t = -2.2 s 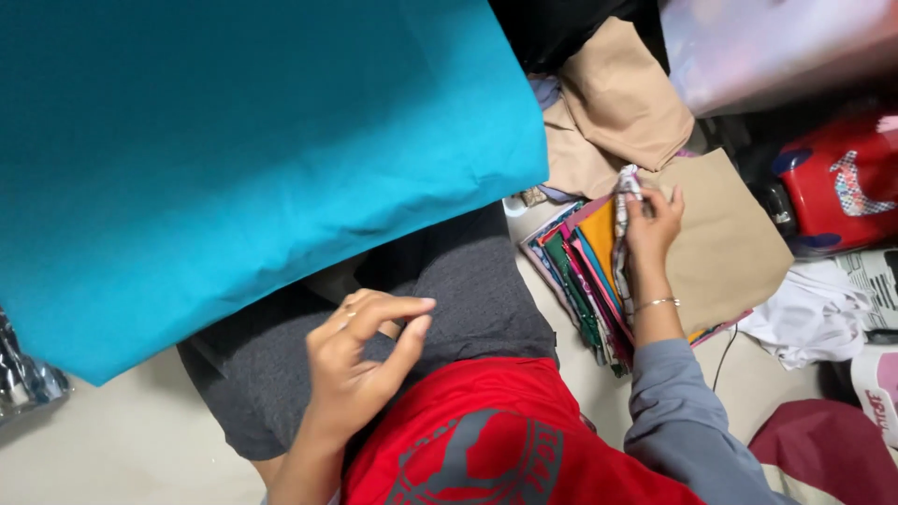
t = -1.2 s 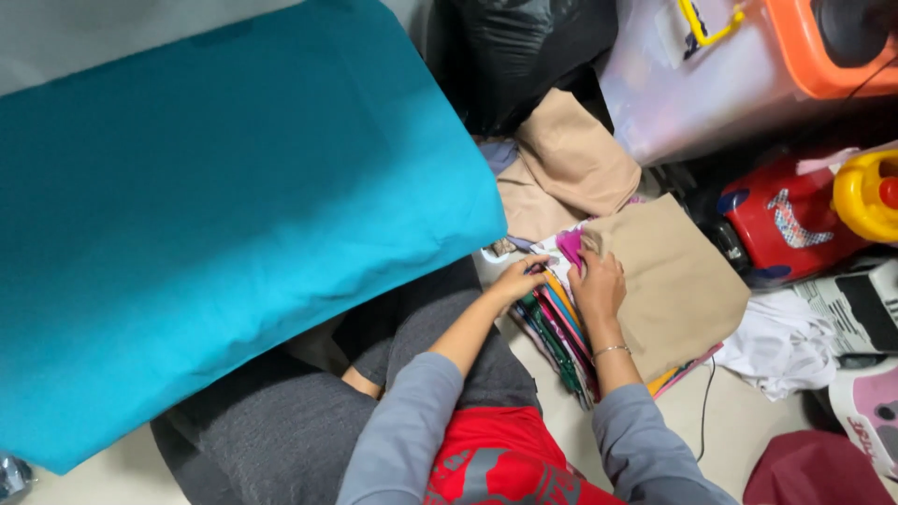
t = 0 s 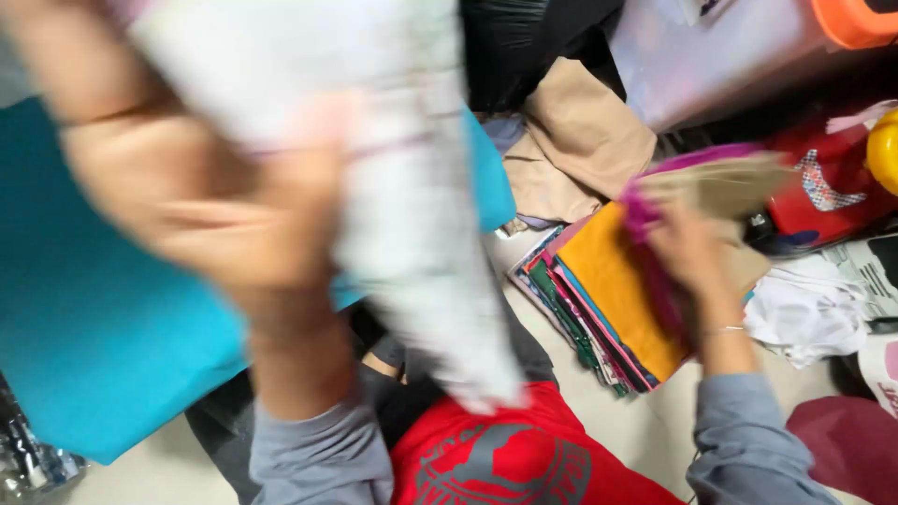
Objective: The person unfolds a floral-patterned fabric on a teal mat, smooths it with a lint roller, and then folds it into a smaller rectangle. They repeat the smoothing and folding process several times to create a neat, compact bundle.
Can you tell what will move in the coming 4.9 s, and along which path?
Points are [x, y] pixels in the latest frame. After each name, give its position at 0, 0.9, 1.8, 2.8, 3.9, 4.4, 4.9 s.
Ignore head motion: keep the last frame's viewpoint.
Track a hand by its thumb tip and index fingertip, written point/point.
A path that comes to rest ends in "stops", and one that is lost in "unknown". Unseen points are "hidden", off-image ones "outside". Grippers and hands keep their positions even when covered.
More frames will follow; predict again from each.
white floral fabric: [372, 154] [305, 190] [290, 202] [290, 225] [346, 184] [430, 366] [294, 211]
folded beige and magenta fabrics: [702, 210] [583, 307] stops
left hand: [297, 195]/[377, 128] [301, 320]/[299, 297] [362, 277]/[324, 241] [72, 281]/[107, 270] [38, 341]/[33, 303] outside outside
right hand: [668, 224]/[664, 202] [391, 219]/[382, 197] [386, 180]/[376, 179] [267, 134]/[229, 126] unknown

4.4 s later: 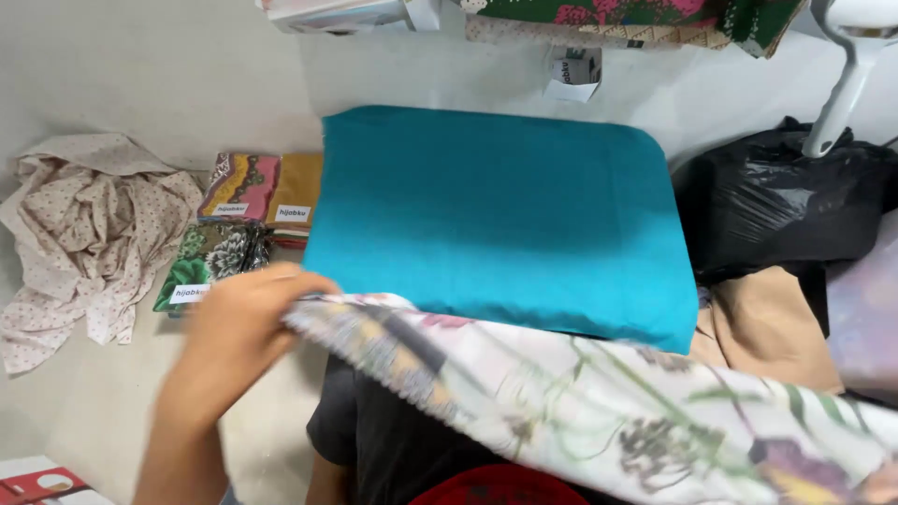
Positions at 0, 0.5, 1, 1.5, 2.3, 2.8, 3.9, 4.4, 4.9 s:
white floral fabric: [603, 407] [557, 247] [470, 250] [468, 249] [471, 226] [478, 172] [504, 289] [492, 248] [492, 248]
white lint roller: [856, 56] [856, 56] [856, 56] [856, 56] [856, 56] [856, 56] [856, 56] [785, 64] [521, 130]
left hand: [295, 343]/[342, 317] [168, 21]/[201, 22] [319, 321]/[270, 310] [324, 377]/[323, 376] [250, 220]/[276, 212] [111, 170]/[123, 138] [328, 421]/[332, 378] [389, 240]/[371, 212] [377, 225]/[349, 204]

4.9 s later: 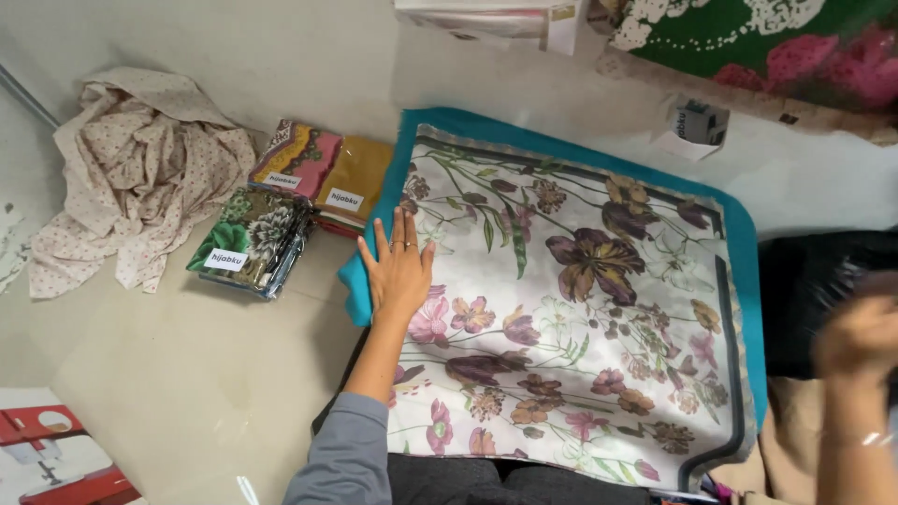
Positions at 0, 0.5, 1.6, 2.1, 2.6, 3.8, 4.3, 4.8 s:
white lint roller: [701, 220] [457, 216] [487, 170] [504, 232] [556, 157] [636, 303] [707, 200] [709, 329]
left hand: [435, 245]/[411, 216] [433, 244]/[411, 206] [447, 251]/[430, 219] [444, 252]/[428, 219] [448, 254]/[425, 218] [443, 255]/[422, 221] [439, 252]/[419, 220] [397, 301]/[373, 275]

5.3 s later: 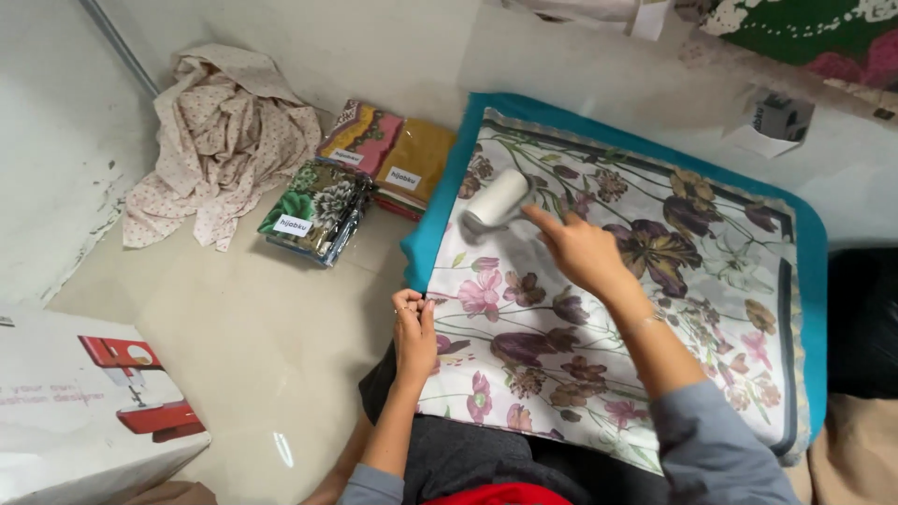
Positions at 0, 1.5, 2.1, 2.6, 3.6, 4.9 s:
white lint roller: [500, 202] [550, 222] [572, 157] [652, 255] [763, 279] [486, 189]
left hand: [427, 303]/[417, 297] [509, 246]/[487, 207] [508, 240]/[486, 206] [509, 241]/[487, 205] [507, 243]/[482, 210] [428, 298]/[417, 291]
right hand: [546, 239]/[531, 215] [554, 268]/[560, 236] [579, 206]/[582, 184] [650, 304]/[655, 279] [747, 324]/[764, 300] [532, 225]/[514, 202]

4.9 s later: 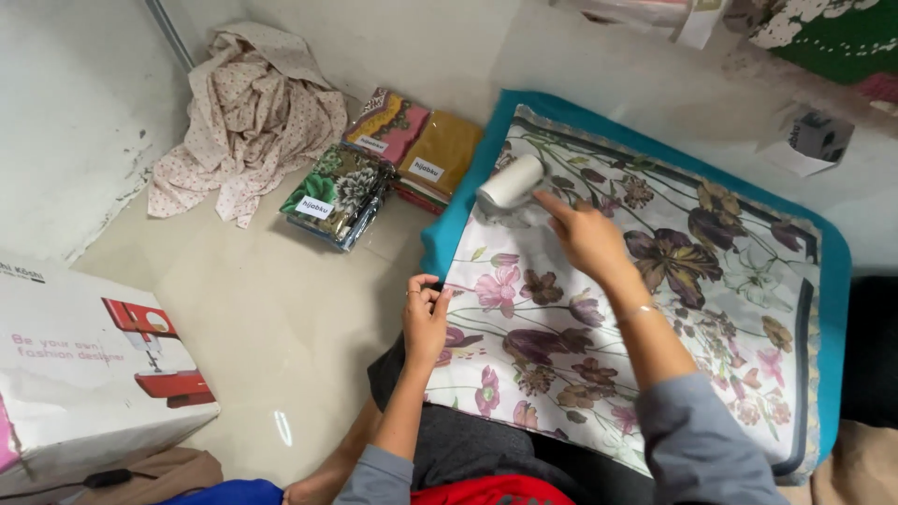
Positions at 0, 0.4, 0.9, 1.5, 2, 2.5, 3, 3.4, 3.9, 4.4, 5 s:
white floral fabric: [624, 297] [624, 297] [624, 297] [624, 297] [624, 297] [624, 297] [630, 303] [605, 310] [643, 293] [632, 349] [613, 351]
white lint roller: [514, 187] [552, 249] [532, 130] [742, 230] [817, 330] outside outside hidden hidden hidden hidden
left hand: [445, 291]/[435, 283] [503, 243]/[497, 226] [520, 236]/[515, 206] [532, 239]/[510, 203] [530, 238]/[504, 203] [526, 235]/[503, 198] [511, 164]/[481, 142] [517, 141]/[499, 133] [514, 160]/[517, 137] [453, 282]/[461, 267] [482, 209]/[481, 197]
right hand: [556, 227]/[540, 202] [563, 295]/[557, 260] [544, 171]/[540, 147] [721, 273]/[728, 263] [821, 387]/[837, 358] outside outside [784, 249]/[820, 256] [871, 292]/[880, 279] [842, 386]/[821, 369] [800, 325]/[805, 326]

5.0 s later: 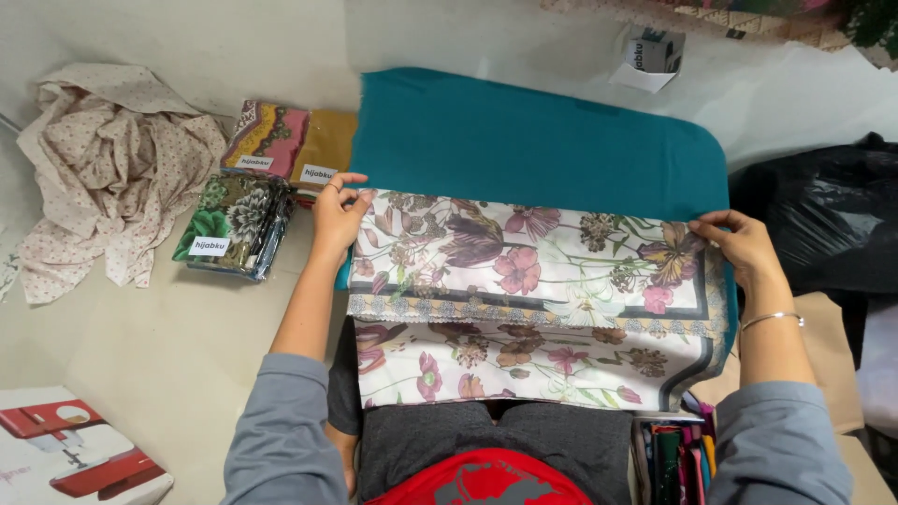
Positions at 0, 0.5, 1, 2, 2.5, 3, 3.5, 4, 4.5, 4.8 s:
white floral fabric: [533, 297] [539, 309] [563, 219] [540, 220] [540, 225] [531, 227] [527, 221] [533, 224] [546, 237] [538, 232]
left hand: [371, 196]/[366, 184] [337, 231]/[323, 235] [313, 12]/[282, 6] [462, 159]/[455, 125] [393, 165]/[370, 148] [390, 135]/[389, 137] [364, 170]/[376, 156] [395, 164]/[393, 158] [390, 246]/[351, 211] [373, 328]/[353, 295]
right hand: [693, 224]/[698, 224] [787, 266]/[792, 260] [858, 140]/[876, 139] [541, 184]/[546, 148] [704, 222]/[717, 203] [545, 219]/[542, 187] [648, 226]/[635, 198] [666, 262]/[674, 240] [669, 267]/[676, 243] [551, 305]/[544, 291]

